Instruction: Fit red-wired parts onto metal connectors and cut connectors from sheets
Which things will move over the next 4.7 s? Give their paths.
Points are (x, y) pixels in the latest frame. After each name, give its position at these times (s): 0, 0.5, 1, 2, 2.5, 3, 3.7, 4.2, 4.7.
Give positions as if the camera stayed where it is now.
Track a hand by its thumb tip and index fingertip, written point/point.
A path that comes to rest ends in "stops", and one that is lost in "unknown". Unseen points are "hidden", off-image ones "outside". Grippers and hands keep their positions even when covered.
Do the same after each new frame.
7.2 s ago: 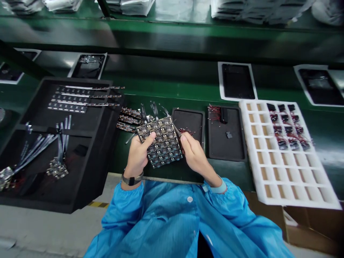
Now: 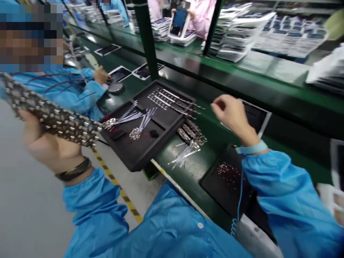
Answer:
sheet of metal connectors: (54, 115) (25, 124) (35, 124) hidden hidden (190, 144) (211, 145) (202, 153) (200, 151)
small connector with ribbon cable: hidden hidden (142, 137) (275, 134) (318, 168) (313, 161) stops
left hand: (19, 109)/(40, 99) outside/(23, 116) (0, 124)/(24, 112) unknown
right hand: (211, 109)/(210, 109) (152, 133)/(152, 132) (151, 134)/(150, 136) (311, 122)/(298, 124) (335, 179)/(330, 175) (322, 153)/(312, 152) (226, 144)/(221, 153) (216, 147)/(210, 155) (214, 146)/(205, 153)

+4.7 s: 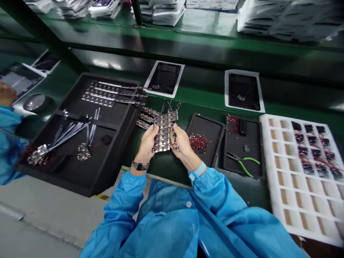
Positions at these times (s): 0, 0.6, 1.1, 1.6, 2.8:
sheet of metal connectors: (163, 133) (152, 126) (163, 141) (155, 138) (167, 136)
narrow strip of metal connectors: (173, 136) (170, 142) (172, 149) (172, 149) hidden
short piece of metal connectors: hidden hidden (175, 128) (170, 135) hidden
left hand: (160, 125)/(162, 124) (148, 118)/(151, 114) (161, 124)/(162, 127) (153, 118)/(152, 124) (164, 126)/(164, 132)
right hand: (173, 122)/(170, 132) (177, 136)/(175, 140) (177, 114)/(176, 126) (174, 127)/(175, 136) (174, 129)/(172, 138)

